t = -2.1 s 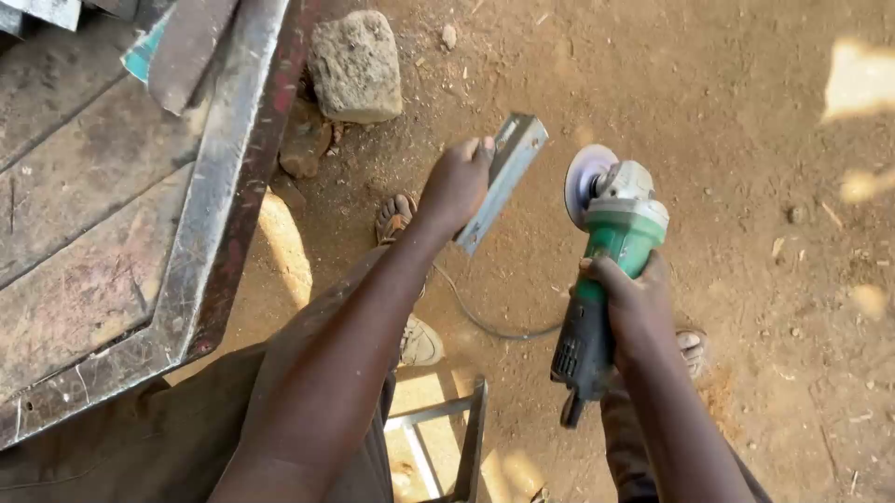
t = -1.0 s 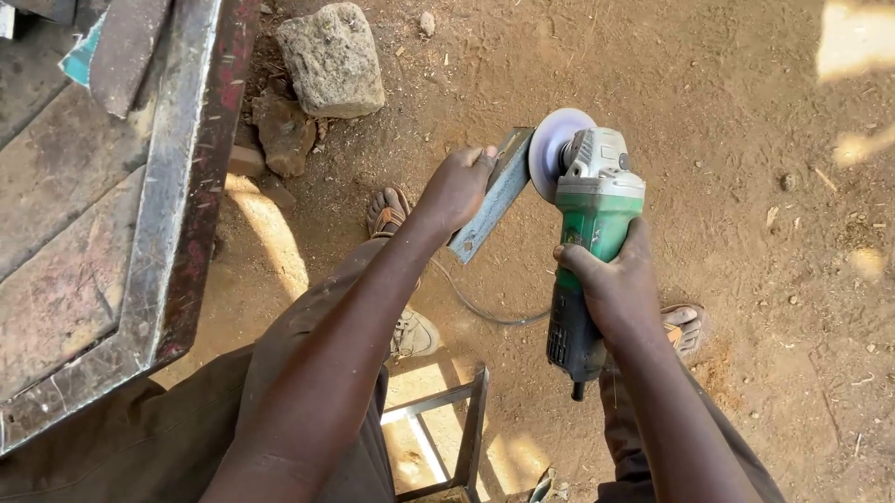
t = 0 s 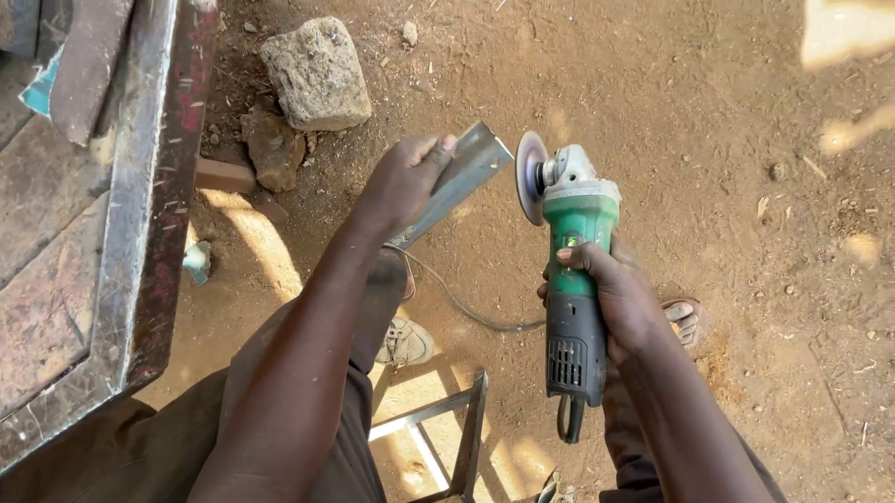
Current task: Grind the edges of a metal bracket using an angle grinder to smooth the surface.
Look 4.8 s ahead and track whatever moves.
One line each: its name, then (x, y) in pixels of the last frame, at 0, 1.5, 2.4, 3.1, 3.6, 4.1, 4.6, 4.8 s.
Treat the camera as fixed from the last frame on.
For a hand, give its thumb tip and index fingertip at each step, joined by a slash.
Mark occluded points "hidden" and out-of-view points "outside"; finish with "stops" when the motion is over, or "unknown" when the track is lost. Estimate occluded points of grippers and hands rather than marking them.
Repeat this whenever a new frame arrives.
green angle grinder: (578, 271) (582, 258) (532, 267) (535, 262) (542, 255) (549, 256) (539, 254) (540, 253)
metal angle bracket with holes: (450, 184) (460, 173) (398, 150) (399, 146) (398, 154) (405, 152) stops
left hand: (451, 134)/(460, 173) (453, 175)/(465, 168) (386, 115)/(390, 122) (386, 113)/(400, 118) (375, 121)/(392, 125) (376, 118)/(391, 130) (393, 117)/(395, 115) (382, 124)/(390, 124)
right hand: (557, 256)/(571, 239) (545, 249)/(587, 235) (504, 283)/(543, 259) (508, 277)/(542, 246) (518, 272)/(550, 239) (523, 270)/(558, 241) (512, 272)/(557, 250) (513, 272)/(558, 243)

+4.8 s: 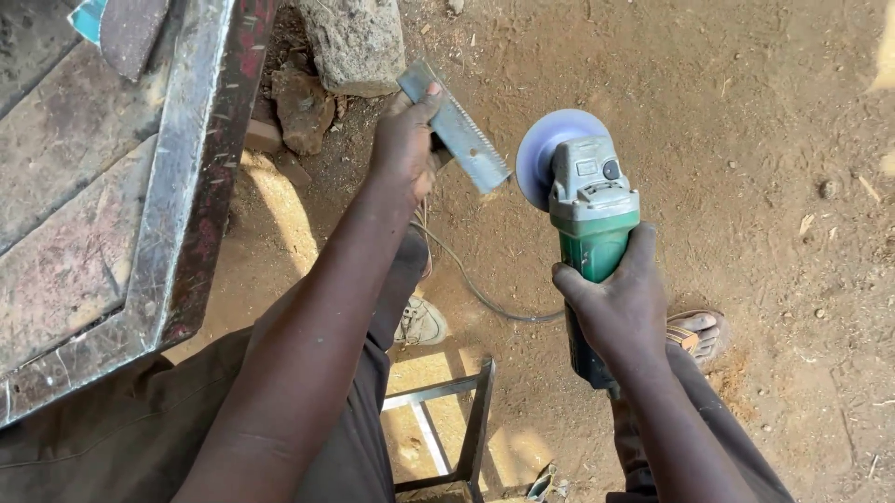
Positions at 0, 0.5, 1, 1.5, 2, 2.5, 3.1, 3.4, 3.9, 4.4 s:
green angle grinder: (593, 254) (591, 255) (580, 261) (598, 263) (578, 278) (566, 292) (552, 299) (550, 296) (565, 299) (560, 300)
metal angle bracket with holes: (454, 126) (460, 126) (456, 119) (449, 80) (418, 90) (440, 112) (439, 117) (440, 119) (435, 121) (432, 128)
left hand: (435, 95)/(442, 96) (447, 91)/(446, 88) (446, 92)/(447, 95) (427, 69)/(435, 64) (368, 76)/(376, 59) (383, 35)/(394, 69) (379, 48)/(401, 64) (378, 49)/(397, 56) (384, 42)/(412, 59) (385, 53)/(411, 68)
right hand: (561, 271)/(613, 245) (559, 274)/(611, 251) (556, 287)/(605, 262) (569, 269)/(607, 249) (575, 273)/(560, 254) (582, 280)/(533, 265) (557, 289)/(524, 273) (552, 289)/(528, 280) (571, 289)/(535, 266) (559, 295)/(533, 275)

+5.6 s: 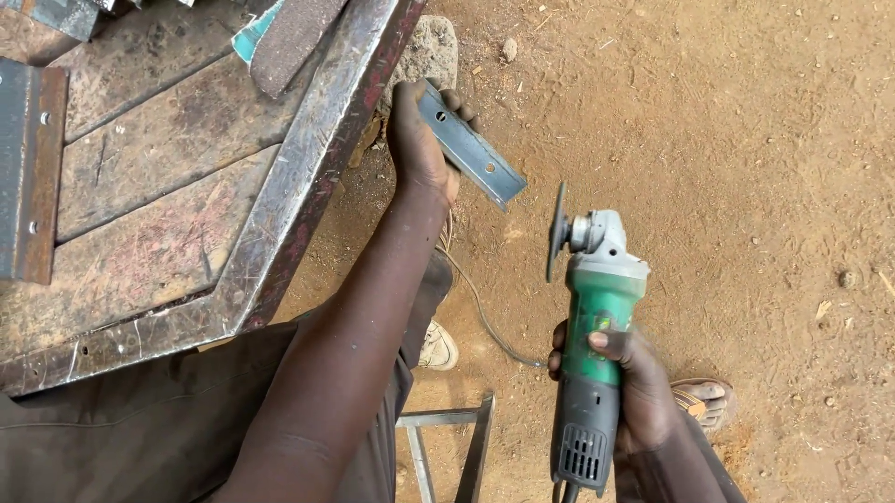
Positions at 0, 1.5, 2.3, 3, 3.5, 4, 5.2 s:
green angle grinder: (594, 342) (572, 333) (568, 340) (620, 312) (619, 320) (607, 329) (679, 330)
metal angle bracket with holes: (468, 145) (481, 169) (482, 168) (487, 171) (492, 166) (483, 156) (562, 201)
left hand: (424, 85)/(444, 90) (432, 108)/(455, 114) (424, 115)/(453, 117) (433, 128)/(457, 127) (430, 113)/(457, 121) (430, 73)/(454, 90) (546, 155)/(547, 172)
right hand: (590, 342)/(570, 315) (556, 346)/(573, 310) (554, 352)/(569, 314) (585, 328)/(637, 312) (597, 324)/(630, 297) (596, 336)/(606, 302) (647, 310)/(684, 312)

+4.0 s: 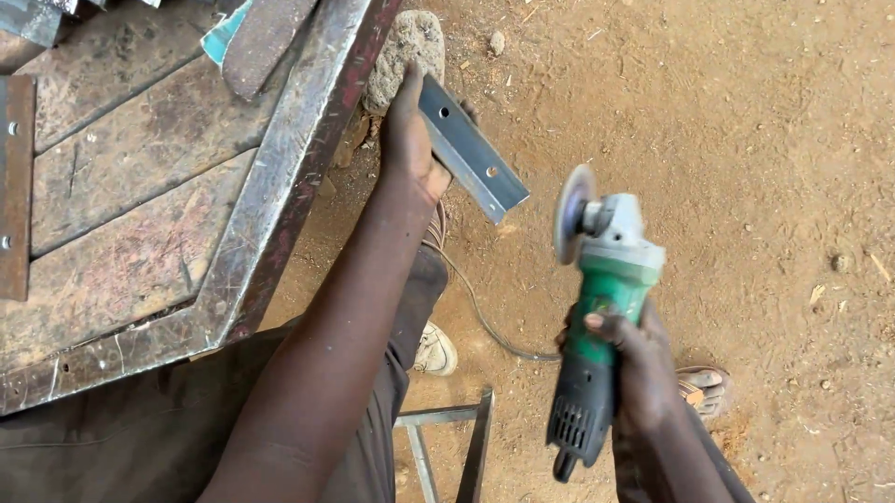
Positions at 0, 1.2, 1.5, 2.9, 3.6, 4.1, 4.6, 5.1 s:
green angle grinder: (601, 319) (673, 317) (654, 310) (651, 319) (667, 317) (672, 319) (644, 320) (645, 322)
metal angle bracket with holes: (470, 148) (552, 191) (553, 189) (547, 182) (534, 181) (545, 179) (560, 179) (558, 181)
left hand: (412, 63)/(438, 81) (534, 144)/(536, 162) (530, 143)/(537, 161) (522, 137)/(521, 170) (521, 139)/(556, 170) (538, 145)/(533, 164) (558, 159)/(538, 172) (559, 170)/(533, 172)
right hand: (590, 326)/(600, 291) (641, 298)/(678, 299) (636, 321)/(654, 291) (625, 335)/(653, 289) (640, 300)/(680, 299) (686, 314)/(638, 283) (656, 318)/(614, 283) (650, 320)/(615, 298)

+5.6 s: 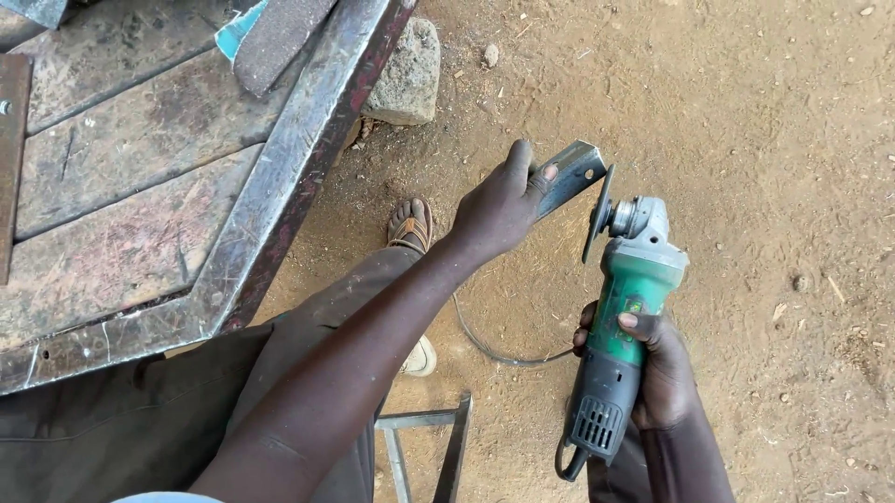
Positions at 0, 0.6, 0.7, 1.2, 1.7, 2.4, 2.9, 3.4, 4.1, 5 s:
green angle grinder: (624, 321) (627, 331) (616, 329) (641, 310) (666, 313) (649, 309) (655, 313) (643, 318) stops
metal angle bracket with holes: (552, 183) (543, 189) (545, 182) (554, 209) (552, 225) (539, 241) (541, 237) (538, 232) (547, 220) (539, 192)
left hand: (551, 168)/(528, 177) (546, 170)/(523, 172) (542, 158)/(524, 172) (550, 185)/(543, 198) (553, 204)/(548, 211) (536, 228)/(550, 228) (540, 219)/(554, 222) (535, 219)/(544, 229) (548, 207)/(552, 212) (525, 189)/(537, 178)
right hand: (624, 323)/(598, 306) (623, 331)/(614, 308) (608, 332)/(615, 307) (609, 307)/(663, 300) (639, 301)/(680, 301) (617, 321)/(673, 298) (620, 322)/(671, 305) (612, 322)/(658, 307) (607, 315)/(641, 306) (617, 313)/(652, 306)

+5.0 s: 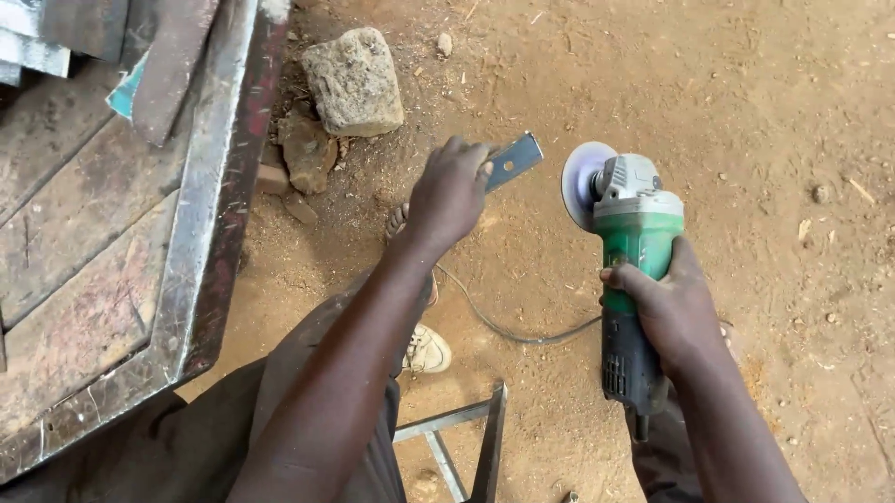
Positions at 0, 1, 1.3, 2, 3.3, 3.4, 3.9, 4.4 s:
green angle grinder: (633, 272) (625, 257) (626, 231) (626, 224) (614, 240) stops
metal angle bracket with holes: (499, 168) (502, 187) (464, 222) (369, 243) (361, 345) (377, 309) outside hidden
left hand: (483, 168)/(494, 154) (488, 149)/(495, 164) (460, 196)/(475, 198) (352, 207)/(353, 207) (323, 315)/(312, 305) (323, 308)/(275, 211) outside outside
right hand: (601, 272)/(640, 256) (594, 252)/(644, 231) (597, 226)/(639, 214) (601, 215)/(637, 200) (588, 229)/(627, 213) (582, 233)/(606, 220) (582, 225)/(605, 219) (586, 223)/(615, 215)

